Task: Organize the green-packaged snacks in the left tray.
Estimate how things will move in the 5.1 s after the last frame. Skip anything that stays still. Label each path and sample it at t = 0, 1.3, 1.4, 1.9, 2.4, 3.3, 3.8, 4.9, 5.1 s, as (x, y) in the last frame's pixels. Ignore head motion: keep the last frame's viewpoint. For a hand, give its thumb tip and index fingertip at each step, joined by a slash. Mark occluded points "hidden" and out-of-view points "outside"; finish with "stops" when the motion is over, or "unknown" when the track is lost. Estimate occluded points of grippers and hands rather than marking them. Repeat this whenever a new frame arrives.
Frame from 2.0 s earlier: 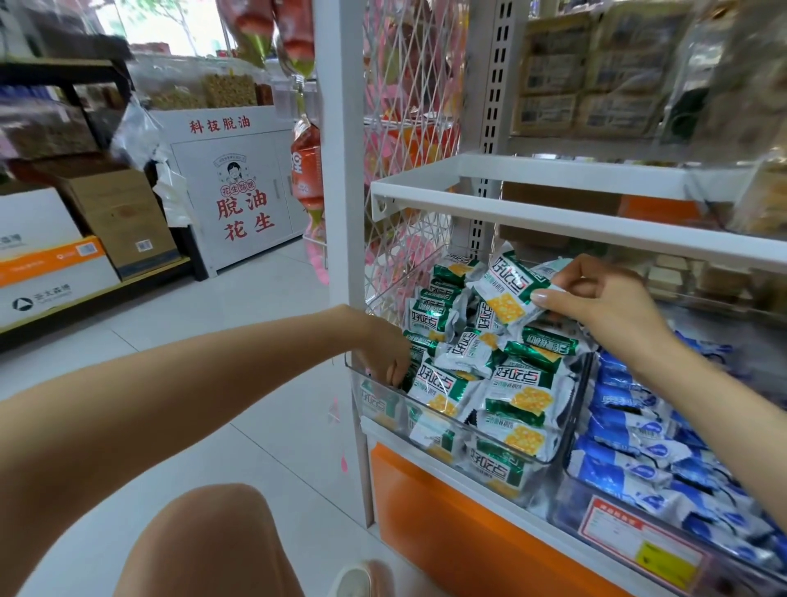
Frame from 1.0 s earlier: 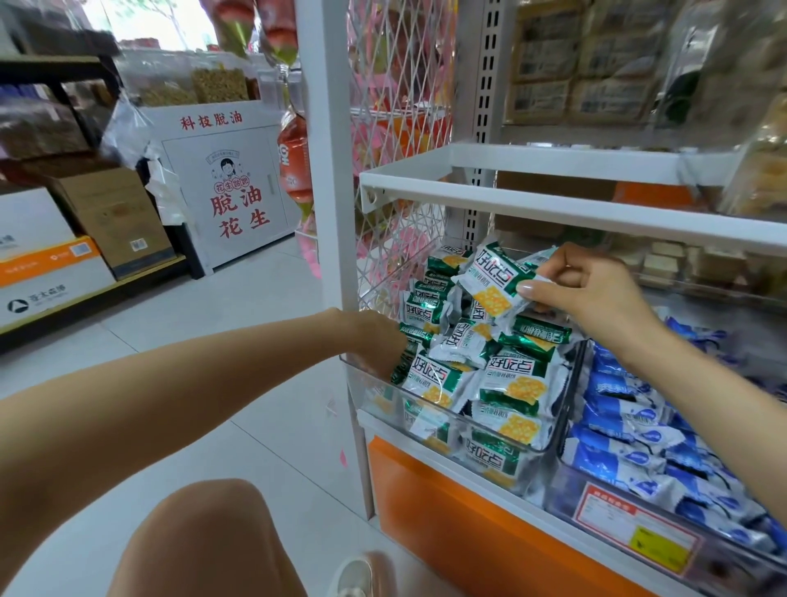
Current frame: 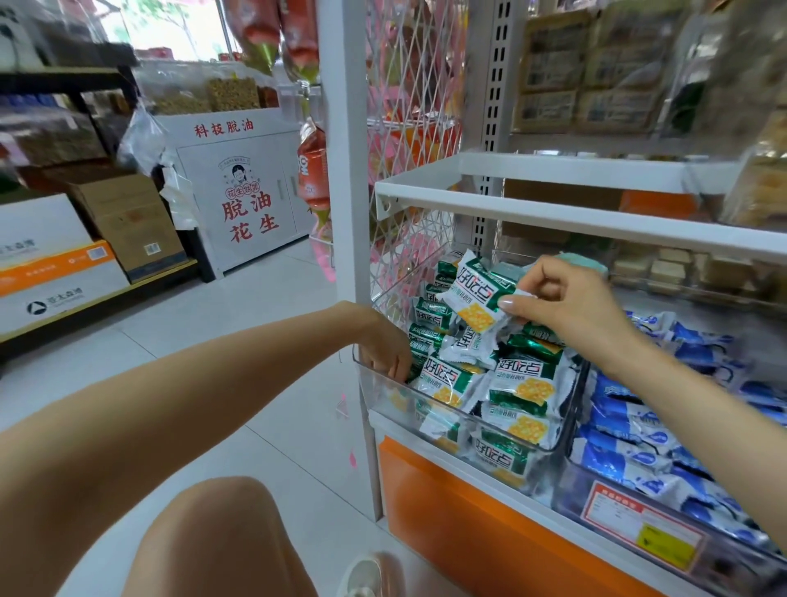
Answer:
green and white cracker packet: (477, 297) (388, 370) (387, 374) (399, 363) (398, 360) (395, 374) (399, 373) hidden hidden
green and white cracker packet: (446, 383) (446, 383) (446, 383) (446, 383) (446, 383) (446, 383) (446, 383) (392, 351) (386, 350)
green and white cracker packet: hidden (483, 304) (483, 304) (483, 304) (483, 304) (483, 304) hidden (455, 300) (421, 304)
left hand: (375, 366)/(387, 386) (342, 364)/(343, 356) (344, 365)/(346, 355) (373, 388)/(399, 356) (368, 392)/(407, 372) (347, 357)/(375, 346) (392, 340)/(406, 336) (403, 347)/(378, 313) (388, 344)/(373, 317)
right hand: (498, 303)/(517, 300) (413, 379)/(395, 370) (413, 385)/(397, 376) (419, 373)/(422, 368) (422, 361)/(420, 361) (403, 380)/(387, 365) (454, 357)/(431, 334) (462, 316)/(448, 297) (424, 312)/(426, 290)

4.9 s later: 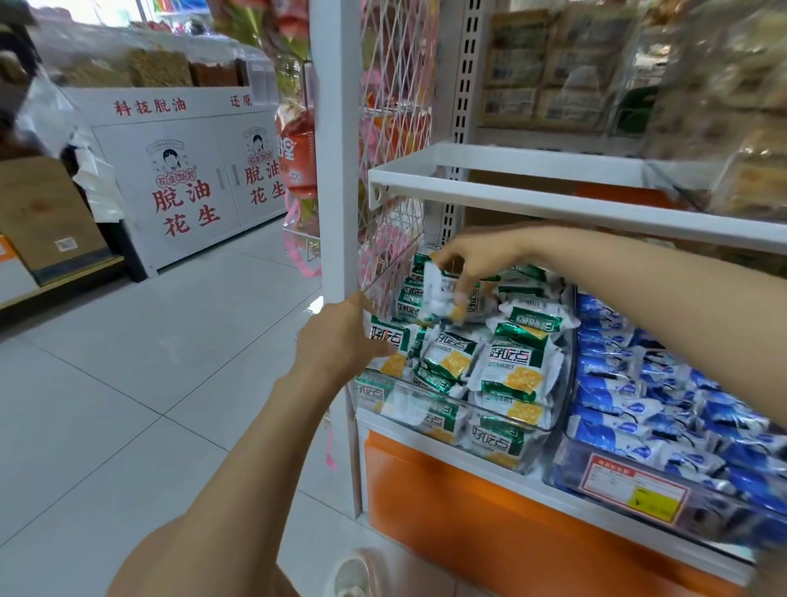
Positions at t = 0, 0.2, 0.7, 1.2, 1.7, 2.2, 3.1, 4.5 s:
green and white cracker packet: (390, 346) (384, 346) (391, 347) (399, 340) (411, 315) (404, 331) (389, 356) hidden
green and white cracker packet: (448, 292) (412, 297) (405, 310) (413, 305) hidden hidden hidden hidden
green and white cracker packet: (449, 356) (449, 356) (449, 356) (449, 356) (449, 356) (449, 356) (416, 324) (397, 330)
left hand: (397, 342)/(367, 307) (382, 339)/(363, 312) (381, 335)/(372, 312) (392, 327)/(387, 307) (389, 312)/(389, 274) (393, 356)/(407, 320) (382, 354)/(388, 331) (379, 355)/(405, 343)
right hand: (452, 307)/(434, 289) (412, 305)/(411, 282) (411, 317)/(409, 293) (424, 292)/(407, 278) (414, 313)/(423, 303) (409, 318)/(418, 302) (425, 326)/(425, 300) (433, 303)/(396, 307)

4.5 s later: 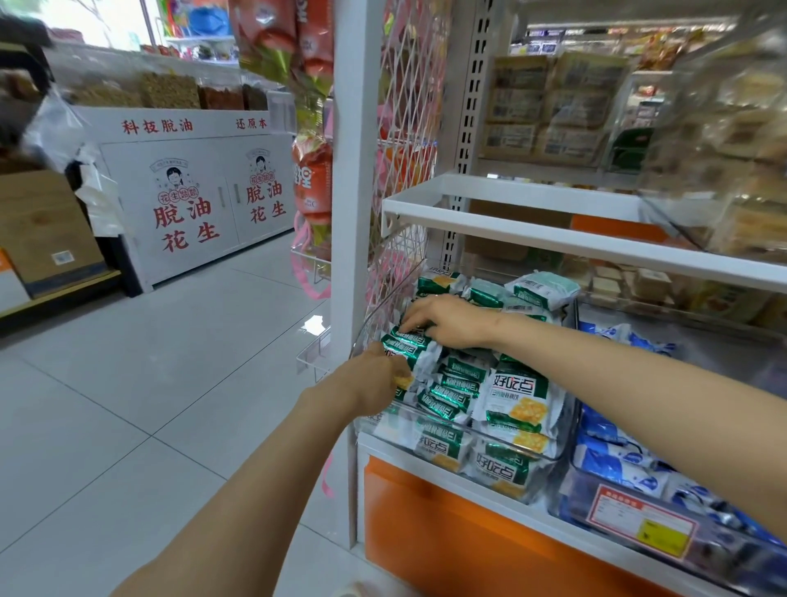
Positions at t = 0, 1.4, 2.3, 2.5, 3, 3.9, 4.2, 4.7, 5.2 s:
green and white cracker packet: hidden (498, 295) (497, 330) (446, 340) (410, 372) (404, 378) (404, 378) hidden hidden
green and white cracker packet: hidden hidden hidden hidden (575, 344) (566, 314) (533, 352) (419, 378) (410, 384)
left hand: (385, 379)/(409, 367) (402, 374)/(433, 307) (468, 338)/(450, 328) (417, 337)/(423, 316) (394, 373)/(400, 339) (467, 328)/(461, 287) (482, 341)/(483, 322) (383, 380)/(388, 352) (392, 377)/(390, 360)
right hand: (437, 328)/(401, 331) (494, 310)/(489, 278) (500, 345)/(488, 295) (527, 315)/(511, 301) (525, 343)/(524, 321) (547, 300)/(542, 288) (516, 325)/(516, 317) (524, 329)/(514, 326) (525, 356)/(522, 341)

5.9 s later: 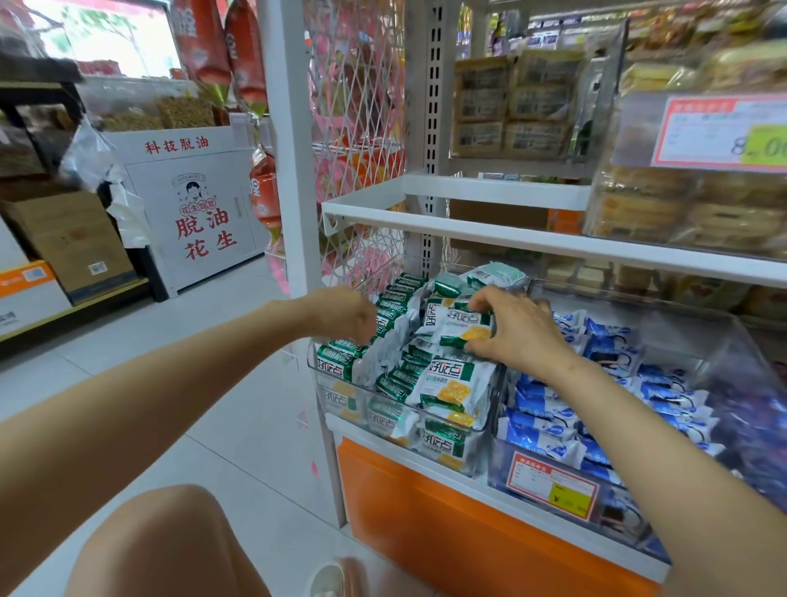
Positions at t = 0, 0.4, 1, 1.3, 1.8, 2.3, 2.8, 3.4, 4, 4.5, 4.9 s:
green and white cracker packet: (464, 327) (428, 316) (402, 328) (404, 379) (394, 387) stops
green and white cracker packet: (448, 383) (448, 383) (449, 363) (474, 304) (421, 334) (396, 363) stops
green and white cracker packet: (433, 315) (433, 315) (433, 315) (433, 315) (433, 315) (433, 315) (434, 313) (429, 309) (408, 340) (412, 354) (411, 355)
left hand: (371, 331)/(369, 330) (431, 323)/(419, 303) (399, 336)/(402, 312) (396, 384)/(411, 361) (380, 357)/(391, 355) (391, 367)/(401, 350) (391, 366)/(399, 349) (404, 366)/(410, 361) (391, 329)/(385, 317) (407, 351)/(414, 338) (405, 356)/(410, 345)
right hand: (460, 342)/(468, 301) (434, 337)/(433, 287) (443, 376)/(451, 348) (470, 307)/(488, 290) (427, 337)/(432, 315) (414, 367)/(397, 354) (426, 301)/(419, 288) (427, 319)/(423, 280) (415, 342)/(416, 324) (420, 353)/(415, 347) (438, 346)/(421, 333)

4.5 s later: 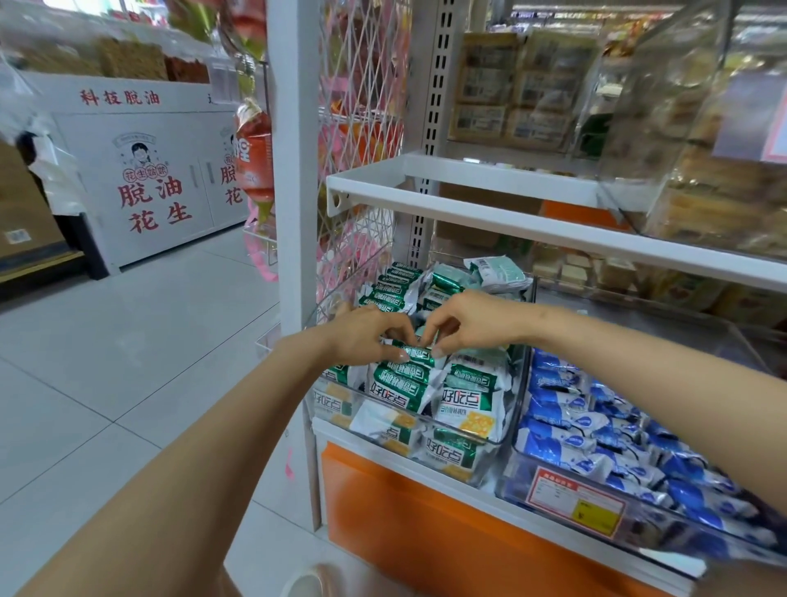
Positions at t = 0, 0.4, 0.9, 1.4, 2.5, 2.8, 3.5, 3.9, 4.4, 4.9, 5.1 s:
green and white cracker packet: hidden hidden (476, 371) (476, 371) (476, 371) (476, 371) (476, 364) (448, 294) (435, 302) (436, 326) (428, 325)
left hand: (411, 350)/(416, 336) (407, 356)/(412, 344) (407, 359)/(409, 342) (406, 358)/(407, 339) (413, 351)/(408, 310) (419, 355)/(421, 317) (429, 365)/(429, 336) (430, 362)/(438, 337) (423, 358)/(410, 312) (417, 358)/(409, 325) (421, 356)/(411, 313)
right hand: (426, 354)/(419, 346) (441, 346)/(421, 329) (434, 352)/(435, 330) (444, 318)/(431, 322) (430, 344)/(416, 326) (439, 339)/(429, 323) (481, 381)/(464, 349) (450, 285)/(457, 286) (432, 306)/(443, 297) (436, 329)/(439, 315) (423, 331)/(423, 313)

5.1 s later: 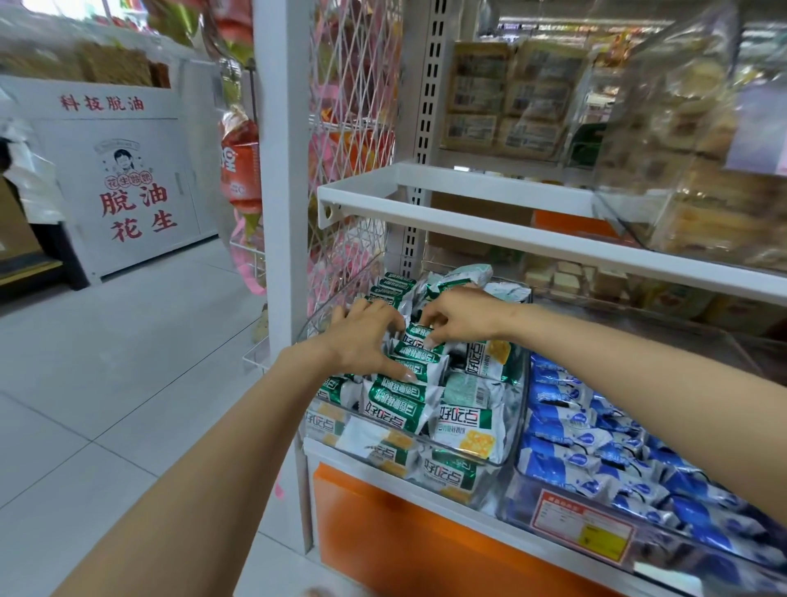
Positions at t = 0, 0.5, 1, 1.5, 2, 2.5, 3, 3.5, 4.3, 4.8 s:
green and white cracker packet: (461, 278) (458, 279) (454, 280) (422, 295) (428, 323) (427, 331) stops
left hand: (416, 372)/(405, 326) (430, 368)/(421, 325) (430, 371)/(422, 330) (429, 369)/(422, 329) (428, 370)/(415, 328) (419, 351)/(403, 310) (401, 317)/(398, 318) (416, 374)/(404, 350) (380, 395)/(381, 371) (403, 402)/(394, 381)
right hand: (418, 345)/(417, 326) (437, 274)/(431, 276) (456, 285)/(460, 270) (426, 293)/(427, 285) (427, 324)/(432, 311) (430, 340)/(424, 326) (441, 353)/(426, 322) (436, 350)/(423, 323) (435, 346)/(419, 319) (427, 345)/(412, 319)

